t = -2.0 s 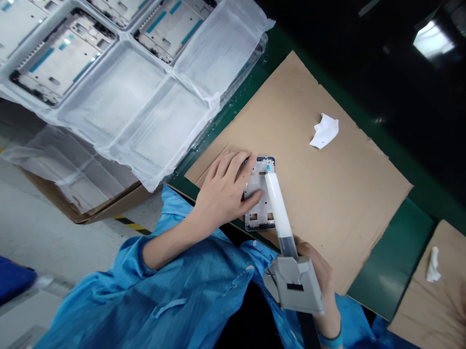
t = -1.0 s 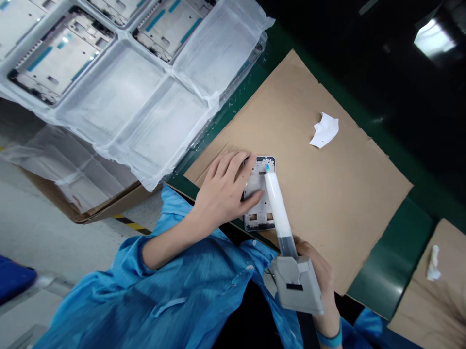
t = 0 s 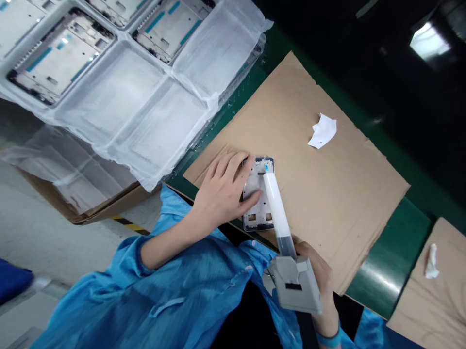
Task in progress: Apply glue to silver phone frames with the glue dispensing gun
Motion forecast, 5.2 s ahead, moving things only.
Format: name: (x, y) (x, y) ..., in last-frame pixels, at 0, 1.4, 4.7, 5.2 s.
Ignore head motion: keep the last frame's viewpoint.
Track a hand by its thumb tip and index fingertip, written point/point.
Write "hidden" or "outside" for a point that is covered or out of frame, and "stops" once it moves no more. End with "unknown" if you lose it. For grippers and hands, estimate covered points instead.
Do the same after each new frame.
silver phone frame: (258, 193) (258, 194) outside outside
silver phone frame: (173, 25) (173, 25) (150, 3) (258, 130)
left hand: (256, 189)/(256, 158) (257, 190)/(254, 159) (158, 33)/(142, 36) (232, 69)/(210, 14)
right hand: (283, 258)/(287, 262) (351, 304)/(361, 296) unknown

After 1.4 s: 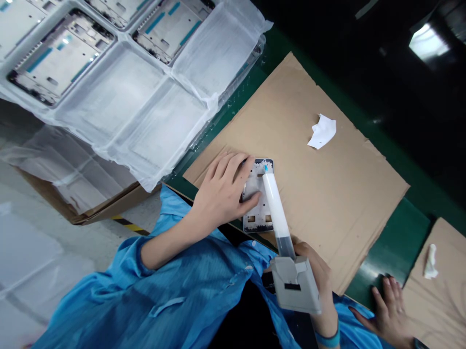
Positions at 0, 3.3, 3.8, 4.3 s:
glue dispensing gun: (288, 263) hidden hidden (320, 278)
silver phone frame: (258, 195) outside stops
silver phone frame: (173, 26) (150, 4) (256, 131) (272, 196)
left hand: (257, 190)/(253, 160) (157, 34)/(141, 37) (231, 70)/(210, 16) (272, 177)/(271, 156)

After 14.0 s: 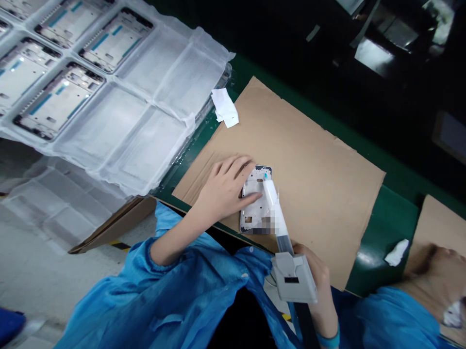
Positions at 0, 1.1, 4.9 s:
glue dispensing gun: (288, 259) (289, 258) (351, 229)
silver phone frame: (256, 200) (256, 199) (396, 100)
silver phone frame: (59, 101) (59, 101) (115, 57)
left hand: (258, 192)/(256, 166) (259, 193)/(255, 167) (123, 91)/(140, 92)
right hand: (286, 262)/(290, 269) (286, 260)/(293, 269) (322, 224)/(312, 214)

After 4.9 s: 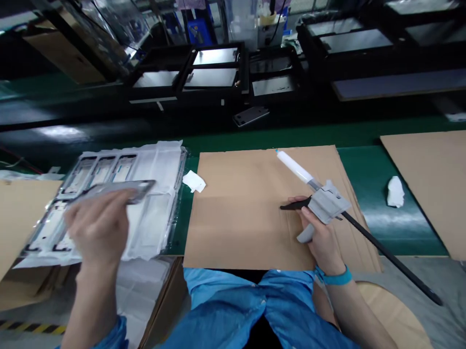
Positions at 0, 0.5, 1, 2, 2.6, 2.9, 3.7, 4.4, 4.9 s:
glue dispensing gun: (324, 199) (323, 226) (323, 256) (305, 257) stops
silver phone frame: (116, 192) (250, 213) (249, 219) stops
left hand: (127, 201)/(136, 196) (240, 232)/(259, 221) (258, 222)/(249, 195) stops

